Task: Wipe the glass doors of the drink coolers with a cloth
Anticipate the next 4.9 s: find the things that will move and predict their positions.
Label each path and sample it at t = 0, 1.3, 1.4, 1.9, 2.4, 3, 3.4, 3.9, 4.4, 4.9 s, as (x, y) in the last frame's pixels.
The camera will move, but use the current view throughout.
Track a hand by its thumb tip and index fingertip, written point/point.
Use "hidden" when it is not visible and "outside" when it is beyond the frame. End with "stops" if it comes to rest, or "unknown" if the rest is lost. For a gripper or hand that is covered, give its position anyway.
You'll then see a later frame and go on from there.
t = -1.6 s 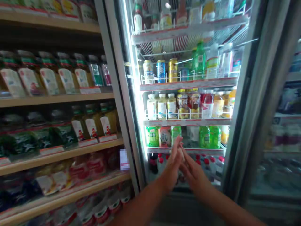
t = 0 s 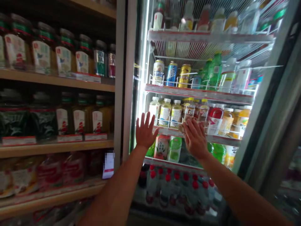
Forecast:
crumpled beige cloth: (187, 124) (165, 128) (180, 115) (170, 128) (171, 129) (179, 125) (177, 131) (174, 137) (167, 141) (170, 136)
left hand: (158, 129)/(154, 117) (157, 138)/(152, 127) (157, 138)/(152, 127) (157, 138)/(152, 127) (157, 137)/(151, 125) stops
right hand: (187, 133)/(185, 122) (172, 136)/(162, 129) (180, 124)/(177, 112) (174, 131)/(167, 124) (172, 136)/(166, 127) (177, 134)/(178, 123) (176, 138)/(174, 129) (173, 145)/(170, 136) (169, 151)/(161, 144) (174, 142)/(167, 131)

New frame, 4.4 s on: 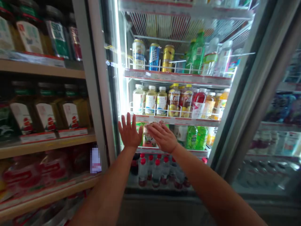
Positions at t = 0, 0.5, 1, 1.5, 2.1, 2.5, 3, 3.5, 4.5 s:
crumpled beige cloth: (151, 129) (154, 123) (154, 117) (151, 111) (174, 92) (168, 95) (147, 84) (152, 104) (152, 103)
left hand: (142, 126)/(134, 115) (141, 125)/(134, 113) (143, 124)/(135, 112) (167, 124)/(171, 115) (187, 110)/(196, 101) (175, 112)/(185, 105) (163, 102)/(169, 91) (157, 118)/(165, 112) (158, 119)/(167, 114)
right hand: (155, 138)/(146, 131) (159, 129)/(151, 118) (158, 123)/(154, 110) (200, 114)/(204, 101) (201, 116)/(207, 104) stops

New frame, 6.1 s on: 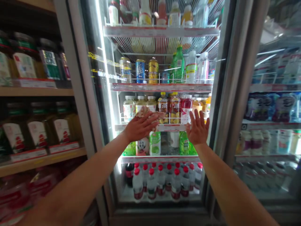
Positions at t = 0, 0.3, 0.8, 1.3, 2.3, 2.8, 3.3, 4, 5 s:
crumpled beige cloth: (146, 114) (149, 115) (142, 110) (139, 114) (146, 101) (176, 79) outside outside outside
left hand: (151, 129)/(160, 123) (153, 130)/(161, 123) (151, 125)/(158, 117) (152, 131)/(157, 120) (149, 115)/(156, 108) (170, 84)/(178, 75) outside outside outside
right hand: (188, 123)/(191, 111) (188, 123)/(191, 111) (188, 123)/(191, 111) (188, 123)/(191, 112) (188, 125)/(190, 114) (180, 98)/(177, 77) outside outside outside

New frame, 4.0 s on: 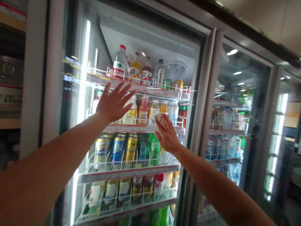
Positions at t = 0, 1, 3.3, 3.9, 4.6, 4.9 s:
crumpled beige cloth: (160, 119) (181, 79) (175, 77) (172, 77) (161, 82) (166, 81)
left hand: (134, 102)/(137, 90) (132, 68)/(129, 52) (123, 74)/(128, 46) (137, 84)/(134, 69) stops
right hand: (158, 130)/(156, 118) (178, 83)/(184, 74) (173, 85)/(177, 73) (171, 85)/(172, 74) (163, 88)/(160, 78) (166, 87)/(166, 76)

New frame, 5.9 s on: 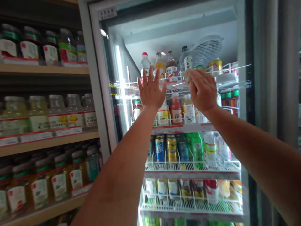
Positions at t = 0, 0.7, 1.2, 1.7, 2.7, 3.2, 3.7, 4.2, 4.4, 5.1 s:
crumpled beige cloth: (190, 77) (185, 82) (198, 78) (178, 93) (197, 83) (186, 91) (200, 82) (183, 92) (195, 83) (192, 85)
right hand: (194, 82)/(188, 71) (190, 89)/(184, 79) (196, 88)/(194, 74) (185, 101)/(175, 91) (198, 92)/(195, 78) (189, 99)/(180, 88) (199, 91)/(195, 76) (188, 99)/(179, 89) (197, 93)/(192, 79) (195, 95)/(188, 81)

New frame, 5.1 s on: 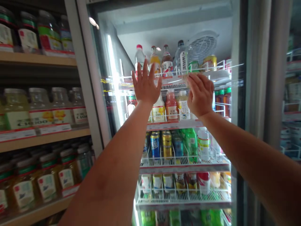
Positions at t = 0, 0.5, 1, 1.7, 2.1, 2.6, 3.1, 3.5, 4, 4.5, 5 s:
crumpled beige cloth: (188, 80) (187, 81) (185, 84) (203, 74) (201, 76) (188, 81) (177, 85) (165, 82) (163, 76) (158, 80) (148, 71)
left hand: (160, 80)/(155, 59) (161, 82)/(154, 59) (161, 78)/(155, 60) (160, 79)/(155, 59) (160, 80)/(155, 59) (161, 78)/(154, 58) (179, 105)/(192, 97) (174, 91)/(172, 84) (167, 89)/(173, 77) (167, 88)/(169, 71) (158, 80)/(157, 69)
right hand: (191, 90)/(184, 76) (191, 90)/(185, 77) (188, 93)/(181, 81) (202, 85)/(205, 68) (199, 87)/(200, 82) (191, 92)/(185, 80) (182, 100)/(183, 81) (178, 102)/(177, 87) (185, 95)/(182, 84) stops

